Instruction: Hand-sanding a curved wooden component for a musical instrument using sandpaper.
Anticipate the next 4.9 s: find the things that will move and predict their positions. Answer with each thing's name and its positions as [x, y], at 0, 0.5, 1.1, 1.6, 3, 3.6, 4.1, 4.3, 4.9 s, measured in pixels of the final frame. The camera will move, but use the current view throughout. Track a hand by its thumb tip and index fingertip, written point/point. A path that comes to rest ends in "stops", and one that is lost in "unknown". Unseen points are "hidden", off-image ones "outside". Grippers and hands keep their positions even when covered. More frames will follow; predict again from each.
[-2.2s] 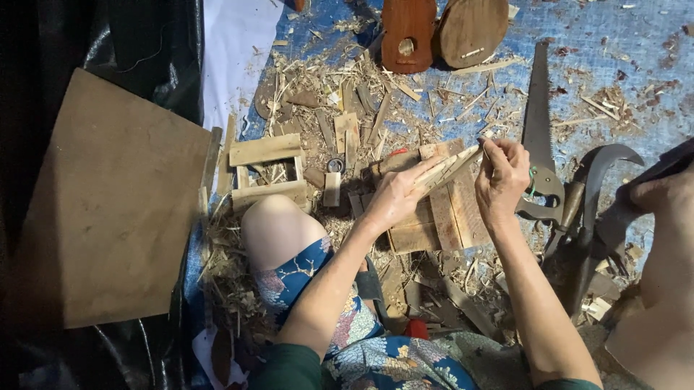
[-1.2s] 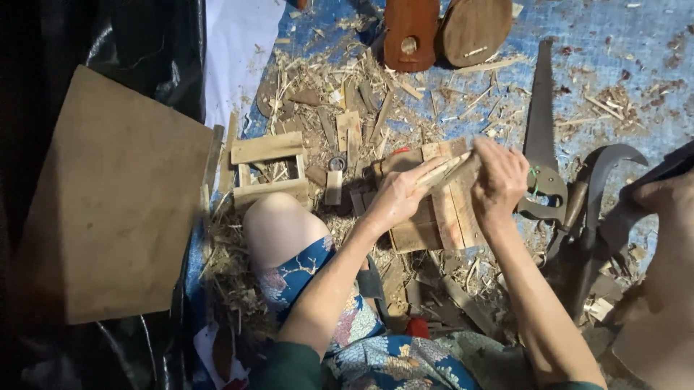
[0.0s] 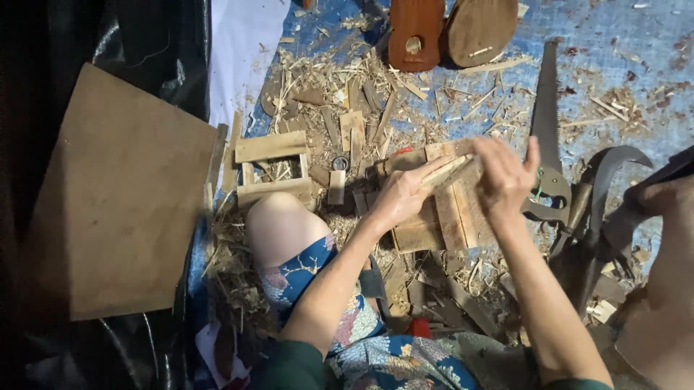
left hand: [431, 188]/[449, 161] [427, 189]/[446, 157] [426, 188]/[443, 157] [424, 183]/[443, 150] [423, 183]/[435, 154] [423, 183]/[436, 156] [422, 189]/[442, 158] stops
right hand: [485, 145]/[473, 133] [488, 148]/[479, 137] [482, 144]/[467, 128] [486, 143]/[467, 130] [482, 146]/[466, 134] [472, 155]/[455, 138] [488, 158]/[477, 138] [490, 155]/[478, 136] [490, 152]/[478, 135]

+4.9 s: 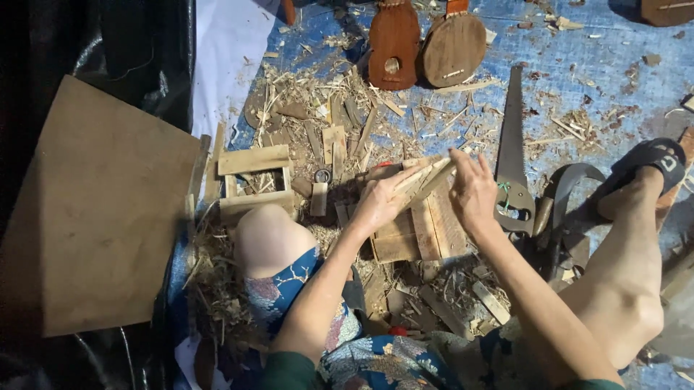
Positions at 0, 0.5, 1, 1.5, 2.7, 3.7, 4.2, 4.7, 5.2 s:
oval pale wooden board: [425, 181] [421, 182] [420, 183] [422, 182] [423, 182] [421, 185] [413, 190] [422, 189] [419, 194]
right hand: [461, 165]/[450, 150] [458, 166]/[447, 147] [451, 170]/[437, 151] [459, 168]/[445, 148] [458, 166]/[443, 147] [456, 166]/[443, 147] [444, 180]/[425, 157] [451, 164]/[433, 146] [450, 174]/[430, 155]

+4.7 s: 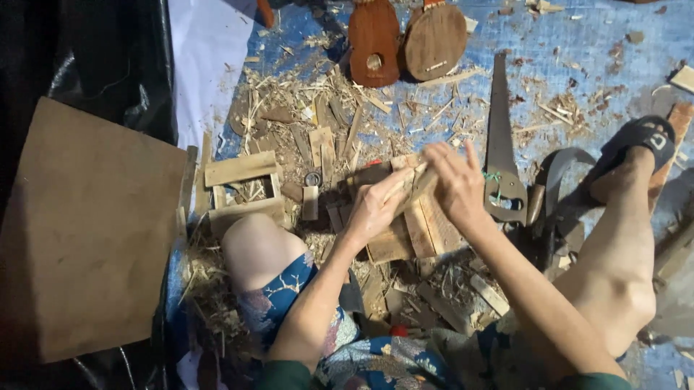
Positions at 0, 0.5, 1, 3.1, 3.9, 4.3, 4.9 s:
oval pale wooden board: [413, 185] [410, 191] [416, 188] [429, 180] [424, 180] [430, 178] [422, 183]
small brown piece of sandpaper: hidden hidden hidden hidden hidden [538, 143] [444, 162]

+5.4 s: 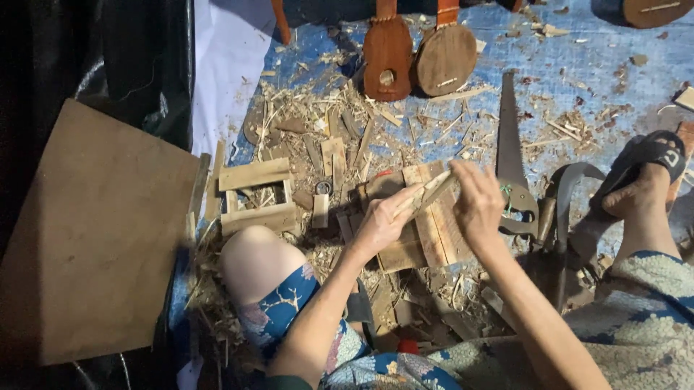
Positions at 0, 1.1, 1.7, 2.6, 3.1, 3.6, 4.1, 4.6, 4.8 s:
oval pale wooden board: [432, 192] [429, 190] [417, 196] [426, 184] [419, 184] [416, 179] [413, 180] [412, 181] [416, 186]
left hand: [410, 212]/[423, 186] [411, 211]/[423, 184] [402, 216]/[402, 173] [233, 358]/[222, 354] [153, 256]/[159, 264] [220, 213]/[218, 216] [215, 204]/[204, 204] [188, 195]/[166, 203] [131, 190]/[143, 197]
right hand: [461, 174]/[450, 159] [464, 171]/[451, 157] [442, 172]/[440, 167] [472, 151]/[472, 156] [469, 154]/[469, 151] [467, 149]/[467, 147] [458, 150]/[456, 149] [457, 151]/[456, 150] [461, 154]/[460, 156]

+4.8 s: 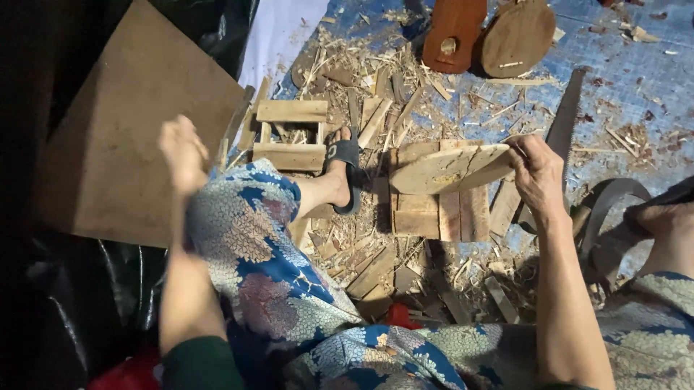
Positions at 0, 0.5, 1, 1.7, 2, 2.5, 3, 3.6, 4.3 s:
oval pale wooden board: [451, 169] [462, 175] [449, 174] [462, 177] [466, 178] [464, 171] [460, 175] [456, 176] [467, 171]
small brown piece of sandpaper: hidden hidden hidden hidden hidden [511, 161] [508, 150] [505, 150] [502, 149]
left hand: [175, 115]/[185, 125] [459, 174]/[456, 125] [445, 172]/[454, 147] [444, 192]/[462, 166] [439, 193]/[460, 165] [437, 189]/[457, 159] [438, 190]/[458, 160] [442, 191]/[461, 163] [439, 191]/[456, 166]
right hand: [509, 145]/[507, 147] [497, 153]/[497, 151] [488, 155]/[482, 136] [498, 160]/[488, 146] [509, 164]/[498, 147] [518, 171]/[507, 157] [513, 158]/[511, 151] [485, 154]/[476, 139] [509, 161]/[501, 146]

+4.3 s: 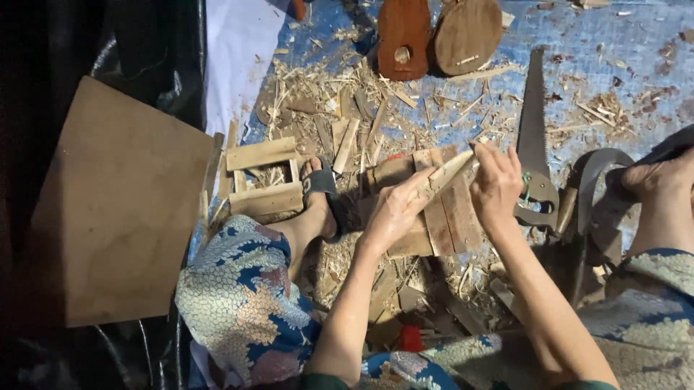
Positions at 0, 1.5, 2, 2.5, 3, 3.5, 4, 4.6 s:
oval pale wooden board: [445, 175] [448, 178] [433, 190] [444, 179] [434, 186] [442, 181] stops
left hand: [421, 200]/[432, 173] [429, 203]/[445, 173] [427, 198]/[438, 176] [426, 203]/[440, 170] [427, 194]/[446, 175] [425, 200]/[435, 171] stops
right hand: [485, 156]/[474, 142] [486, 159]/[472, 143] [455, 166]/[436, 153] [484, 166]/[467, 140] [461, 165]/[435, 148] [478, 161]/[460, 141] [465, 167]/[443, 145] [494, 168]/[478, 146]

